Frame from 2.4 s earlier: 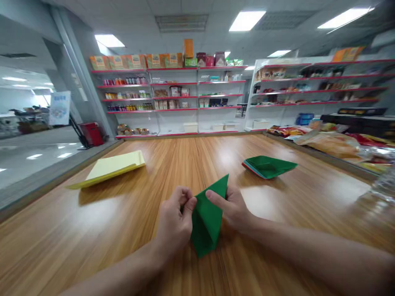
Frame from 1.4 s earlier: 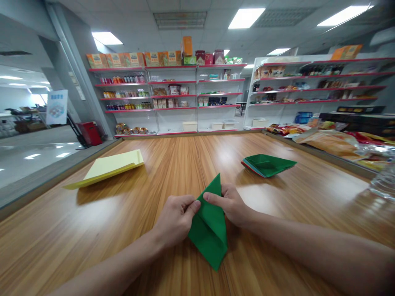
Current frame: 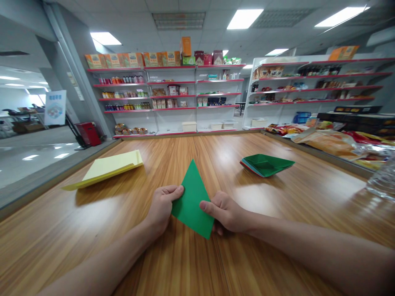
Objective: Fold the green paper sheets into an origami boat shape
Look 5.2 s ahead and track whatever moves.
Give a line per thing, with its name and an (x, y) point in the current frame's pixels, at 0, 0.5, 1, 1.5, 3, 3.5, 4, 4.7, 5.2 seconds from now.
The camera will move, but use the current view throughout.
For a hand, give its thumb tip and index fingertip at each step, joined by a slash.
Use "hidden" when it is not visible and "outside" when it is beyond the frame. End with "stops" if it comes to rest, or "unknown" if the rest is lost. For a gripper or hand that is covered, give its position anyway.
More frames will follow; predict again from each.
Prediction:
folded green paper sheet: (193, 201) (191, 211) (187, 233) (186, 236) (181, 256) (174, 254) (171, 253) (182, 255) (183, 255)
left hand: (186, 187)/(186, 199) (190, 187)/(187, 196) (187, 175)/(180, 197) (190, 178)/(184, 199) (204, 195)/(205, 229) (203, 198)/(206, 236) (202, 198)/(204, 231) (202, 192)/(208, 220) (200, 195)/(203, 212)
right hand: (202, 203)/(216, 229) (194, 213)/(212, 238) (190, 260)/(202, 272) (191, 266)/(205, 277) (195, 219)/(205, 245) (198, 211)/(202, 241) (202, 196)/(205, 238) (205, 191)/(208, 223) (200, 192)/(209, 214)

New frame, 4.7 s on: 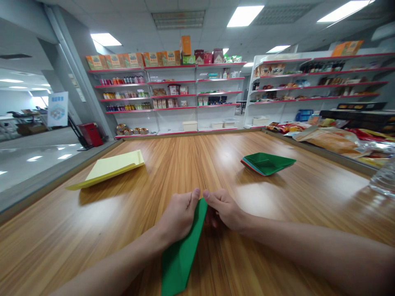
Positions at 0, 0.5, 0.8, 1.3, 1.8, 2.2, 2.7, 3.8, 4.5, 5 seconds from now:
folded green paper sheet: (183, 251) (183, 251) (182, 252) (185, 250) (186, 253) (185, 252) (186, 248) (185, 240) (184, 252) (183, 250)
left hand: (202, 190)/(208, 218) (200, 193)/(203, 210) (203, 192)/(210, 213) (201, 192)/(208, 225) (198, 189)/(198, 219) (197, 190)/(194, 216) (195, 187)/(189, 209) (186, 181)/(181, 202) (202, 192)/(197, 218) (202, 191)/(205, 224)
right hand: (205, 189)/(208, 220) (200, 190)/(210, 211) (203, 190)/(218, 211) (200, 202)/(207, 232) (199, 217)/(206, 241) (198, 222)/(205, 244) (195, 241)/(206, 262) (194, 250)/(201, 262) (201, 234)/(204, 254) (203, 210)/(204, 229)

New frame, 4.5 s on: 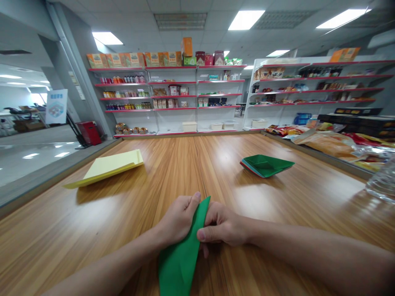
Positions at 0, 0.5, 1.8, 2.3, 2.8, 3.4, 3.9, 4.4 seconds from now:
folded green paper sheet: (183, 253) (182, 251) (180, 252) (175, 252) (183, 252) (185, 253) stops
left hand: (202, 193)/(196, 219) (202, 192)/(205, 225) (204, 200)/(205, 213) (201, 194)/(202, 211) (198, 192)/(197, 210) (197, 190)/(200, 209) (195, 190)/(196, 209) (195, 189)/(194, 209)
right hand: (201, 235)/(203, 255) (203, 210)/(203, 230) (205, 195)/(208, 209) (207, 193)/(204, 210) (198, 199)/(203, 217) (198, 205)/(204, 219) (198, 212)/(204, 222) (196, 223)/(205, 236)

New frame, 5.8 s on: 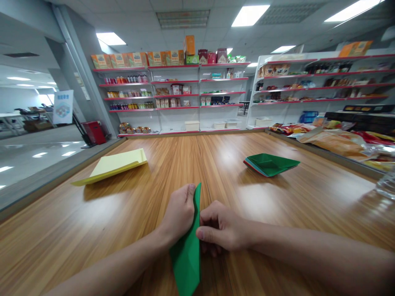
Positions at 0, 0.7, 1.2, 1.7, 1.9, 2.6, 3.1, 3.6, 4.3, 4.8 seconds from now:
folded green paper sheet: (188, 247) (187, 242) (187, 238) (187, 238) (184, 234) (186, 236) (187, 242) (187, 249) (186, 254) (186, 255)
left hand: (194, 184)/(195, 201) (190, 180)/(190, 197) (189, 178)/(189, 194) (186, 178)/(188, 195) (184, 177)/(186, 191) (186, 179)/(187, 195) (190, 182)/(190, 199) (196, 186)/(193, 204) (199, 189)/(198, 208) (201, 191)/(201, 213)
right hand: (197, 237)/(203, 246) (194, 249)/(202, 259) (199, 262)/(208, 267) (196, 254)/(205, 262) (197, 259)/(204, 266) (197, 250)/(209, 258) (196, 239)/(209, 249) (198, 232)/(208, 241) (202, 215)/(208, 232) (203, 208)/(206, 223)

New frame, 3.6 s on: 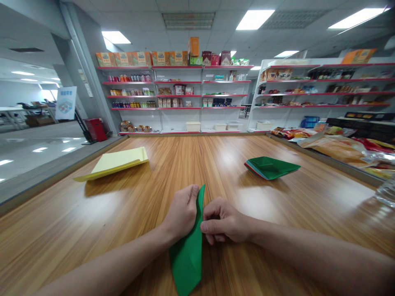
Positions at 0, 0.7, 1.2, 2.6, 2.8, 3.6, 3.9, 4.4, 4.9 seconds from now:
left hand: (199, 185)/(196, 203) (202, 188)/(200, 207) (204, 190)/(204, 211) (205, 191)/(208, 212) (204, 190)/(204, 212) (203, 188)/(200, 208) (201, 187)/(198, 206) (199, 184)/(197, 202) (196, 183)/(194, 200)
right hand: (201, 229)/(210, 239) (205, 213)/(210, 230) (206, 206)/(209, 221) (207, 204)/(208, 218) (205, 209)/(211, 224) (204, 215)/(210, 233) (203, 222)/(210, 235) (200, 230)/(210, 244) (200, 237)/(207, 252)

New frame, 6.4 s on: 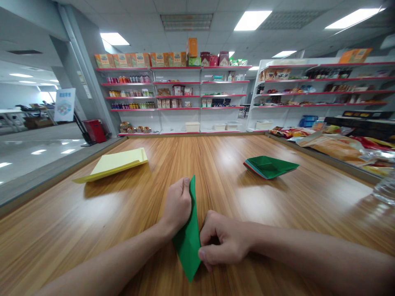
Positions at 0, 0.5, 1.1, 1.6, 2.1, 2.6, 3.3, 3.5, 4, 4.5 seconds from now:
folded green paper sheet: (189, 234) (189, 230) (188, 229) (189, 225) (191, 228) (191, 230) (192, 235) (193, 237) (194, 241) (195, 243)
right hand: (202, 257)/(210, 276) (202, 252)/(210, 269) (203, 249)/(209, 267) (203, 244)/(212, 260) (206, 242)/(211, 255) (206, 239)/(211, 253) (204, 237)/(210, 251) (205, 234)/(212, 249) stops

